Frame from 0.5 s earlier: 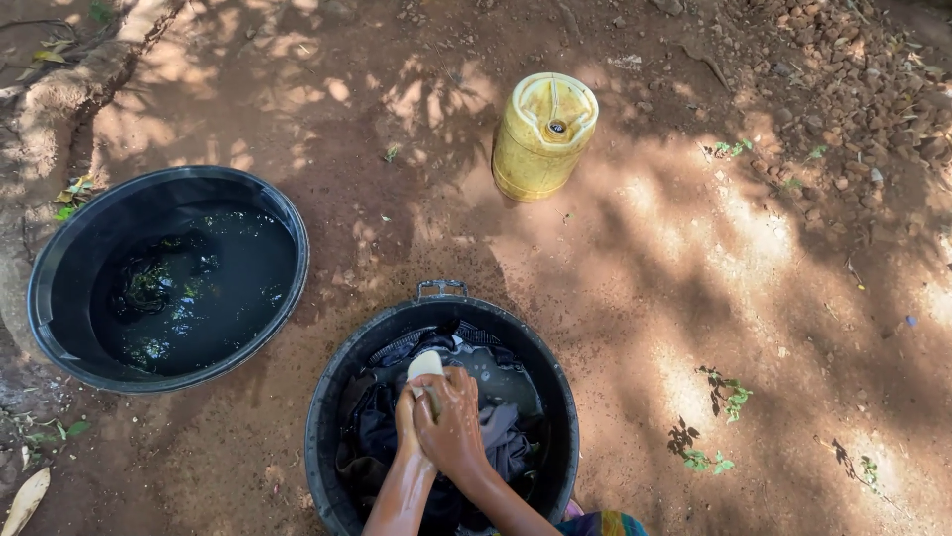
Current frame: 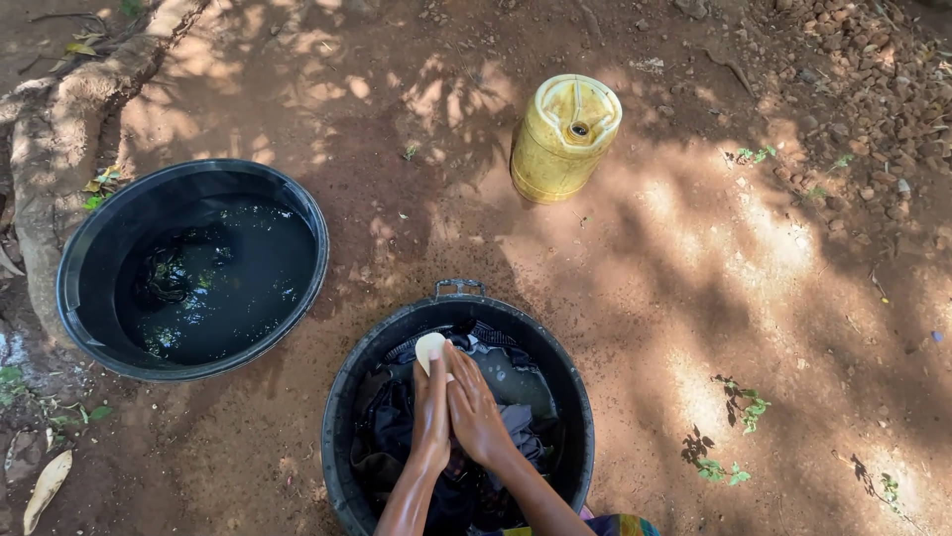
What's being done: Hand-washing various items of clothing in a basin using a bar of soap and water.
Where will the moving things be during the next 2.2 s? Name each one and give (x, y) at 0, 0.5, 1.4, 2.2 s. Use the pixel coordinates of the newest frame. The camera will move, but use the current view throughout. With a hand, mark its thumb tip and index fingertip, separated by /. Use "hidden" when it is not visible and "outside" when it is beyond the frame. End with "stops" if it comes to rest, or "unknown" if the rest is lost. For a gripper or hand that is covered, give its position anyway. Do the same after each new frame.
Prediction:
white bar of soap: (431, 353) (522, 348) (522, 354) (518, 366)
dark grey wet garment: (510, 427) (493, 399) (483, 399) (481, 398)
left hand: (444, 359)/(434, 349) (498, 386)/(476, 345) (439, 365)/(447, 369) (475, 377)/(491, 389)
right hand: (449, 376)/(447, 342) (493, 351)/(497, 327) (505, 344)/(501, 339) (506, 356)/(504, 360)

